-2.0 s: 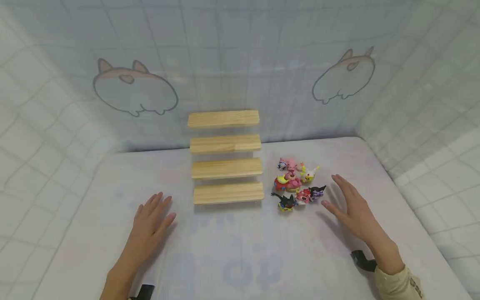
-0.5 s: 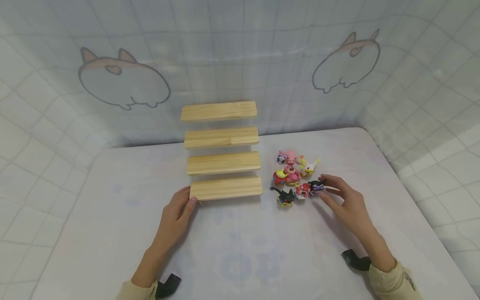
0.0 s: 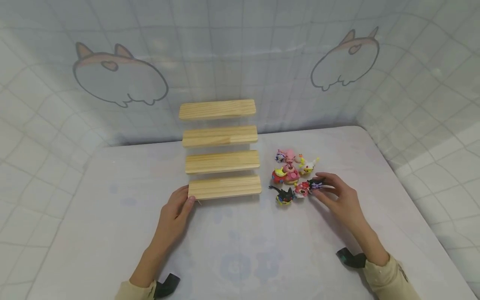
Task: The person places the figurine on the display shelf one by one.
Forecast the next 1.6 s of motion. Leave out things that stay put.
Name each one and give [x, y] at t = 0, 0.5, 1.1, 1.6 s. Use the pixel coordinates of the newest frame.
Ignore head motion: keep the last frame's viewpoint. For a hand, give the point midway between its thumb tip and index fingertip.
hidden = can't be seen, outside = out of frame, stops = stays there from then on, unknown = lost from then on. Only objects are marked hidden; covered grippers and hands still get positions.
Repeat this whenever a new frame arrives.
black and purple Kuromi figurine: [315, 185] [315, 187] [327, 178] [311, 168]
right hand: [310, 185] [310, 188] [321, 180] [305, 169]

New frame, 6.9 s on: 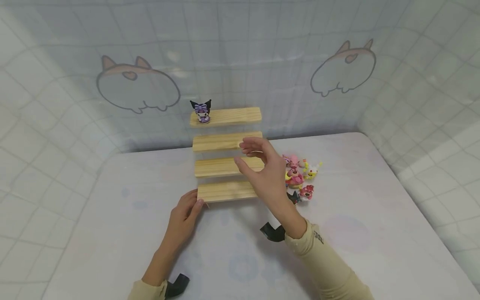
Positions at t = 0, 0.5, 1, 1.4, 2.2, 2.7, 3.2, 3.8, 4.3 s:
pink bear figurine with red hat: [306, 193] [306, 193] [306, 193] [306, 193] [307, 191] [306, 191] [307, 191] [311, 189] [313, 179]
right hand: [233, 149] [258, 158] [296, 175] [313, 185] [303, 193] [300, 196] [299, 195] [306, 192] [306, 184]

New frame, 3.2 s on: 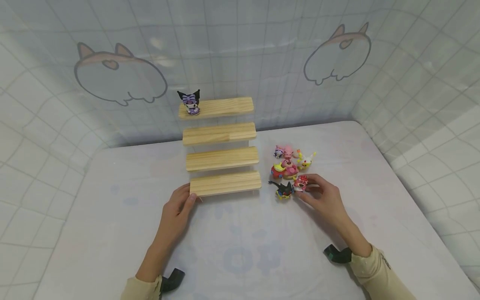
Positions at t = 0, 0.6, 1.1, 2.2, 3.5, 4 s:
pink bear figurine with red hat: [301, 183] [306, 182] [307, 172] [274, 150] [246, 118] [232, 108]
right hand: [293, 187] [300, 184] [300, 176] [268, 155] [239, 124] [226, 114]

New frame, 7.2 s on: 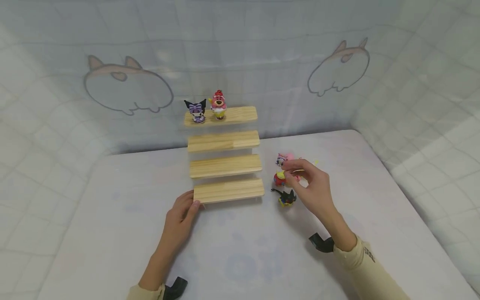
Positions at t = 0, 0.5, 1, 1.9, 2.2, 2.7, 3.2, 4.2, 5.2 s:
Pikachu figurine with black hood: [287, 198] [287, 198] [287, 198] [289, 197] [288, 197] [291, 191] [285, 176] [275, 149] [255, 111]
right hand: [279, 170] [280, 178] [290, 191] [284, 198] [283, 199] [285, 194] [282, 178] [270, 149] [248, 109]

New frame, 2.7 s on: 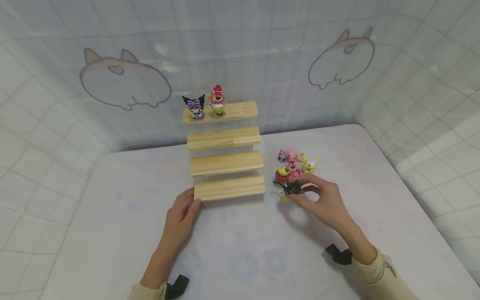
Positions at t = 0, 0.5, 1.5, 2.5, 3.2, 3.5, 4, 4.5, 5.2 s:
Pikachu figurine with black hood: [291, 189] [286, 174] [275, 148] [255, 108] [244, 102] stops
right hand: [286, 191] [282, 175] [270, 148] [248, 106] [237, 97] [235, 97] [240, 96] [264, 116] [283, 149]

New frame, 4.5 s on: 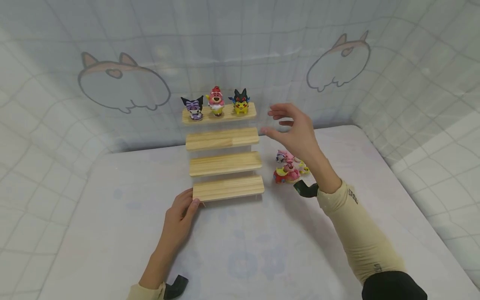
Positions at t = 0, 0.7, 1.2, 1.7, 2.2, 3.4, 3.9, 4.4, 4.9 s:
Pikachu figurine with white hood: [304, 168] [304, 168] [304, 168] [304, 168] [307, 164] [307, 149] [286, 148] [254, 139] [220, 131]
right hand: [262, 116] [281, 149] [301, 152] [306, 159] [302, 163] [302, 148] [279, 148] [246, 138] [212, 130]

